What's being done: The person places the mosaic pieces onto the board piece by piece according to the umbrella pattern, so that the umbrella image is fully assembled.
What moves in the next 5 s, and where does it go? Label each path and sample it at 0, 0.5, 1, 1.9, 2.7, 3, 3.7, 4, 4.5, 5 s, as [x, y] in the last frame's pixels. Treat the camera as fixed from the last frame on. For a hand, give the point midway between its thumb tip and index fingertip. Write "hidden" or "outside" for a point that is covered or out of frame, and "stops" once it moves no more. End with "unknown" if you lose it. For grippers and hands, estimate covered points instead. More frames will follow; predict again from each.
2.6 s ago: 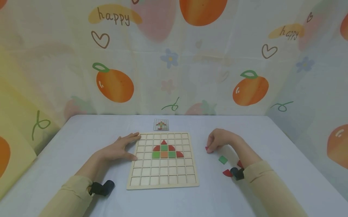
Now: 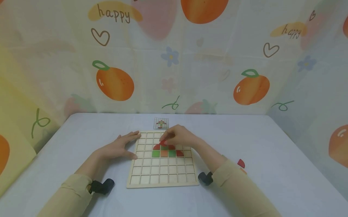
red quarter-circle tile: [163, 143] [152, 148] [148, 151] [148, 154] stops
right hand: [159, 142] [149, 146] [145, 149] [145, 152] [162, 138] [179, 134] [212, 148] [216, 153] [219, 158] [219, 159]

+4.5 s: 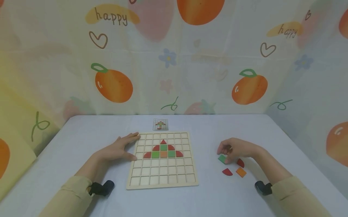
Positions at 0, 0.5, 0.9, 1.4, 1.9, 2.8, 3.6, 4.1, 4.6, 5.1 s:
green square tile: [222, 159] [222, 159] [223, 158] [217, 153] [200, 148] [168, 153] [164, 160] stops
right hand: [218, 158] [218, 159] [219, 157] [214, 151] [196, 146] [166, 151] [161, 157] [161, 158] [161, 157] [167, 151]

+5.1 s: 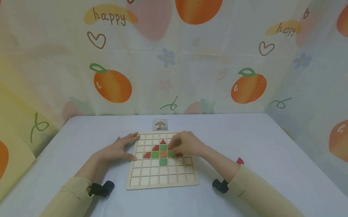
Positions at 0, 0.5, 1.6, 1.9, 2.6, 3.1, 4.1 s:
orange square tile: [241, 171] [241, 171] [241, 171] [241, 171] [241, 171] [240, 170] [228, 155]
right hand: [167, 150] [179, 145] [223, 157] [231, 164] [232, 170] [233, 171] [222, 156]

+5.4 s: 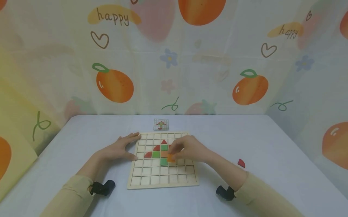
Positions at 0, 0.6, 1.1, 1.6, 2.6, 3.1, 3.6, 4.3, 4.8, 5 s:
orange square tile: [171, 158] [165, 167] [165, 169] stops
right hand: [167, 156] [162, 163] [160, 165] [160, 166] [183, 149] [212, 146] [230, 152] [235, 160] [236, 163] [236, 163]

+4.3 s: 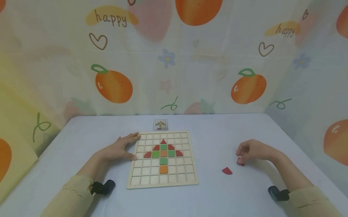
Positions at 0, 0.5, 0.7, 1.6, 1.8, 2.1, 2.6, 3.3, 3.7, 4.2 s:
red quarter-circle tile: [240, 162] [239, 161] [239, 161] [231, 156] [221, 153] [205, 152] [182, 156] [164, 172] [163, 176] [163, 178]
right hand: [234, 159] [235, 161] [235, 161] [226, 152] [218, 150] [202, 149] [178, 154] [161, 167] [160, 172] [161, 175]

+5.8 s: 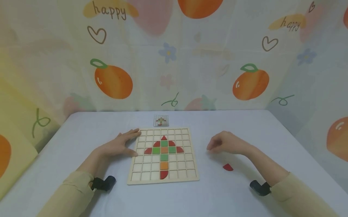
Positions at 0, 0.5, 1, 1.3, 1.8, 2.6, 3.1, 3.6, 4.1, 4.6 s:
red quarter-circle tile: [228, 167] [228, 167] [227, 168] [227, 167] [227, 167] [209, 157] [193, 159] [175, 165] [158, 172] [156, 175]
right hand: [206, 151] [223, 162] [225, 166] [225, 167] [223, 168] [203, 158] [186, 155] [169, 160] [152, 167] [149, 171]

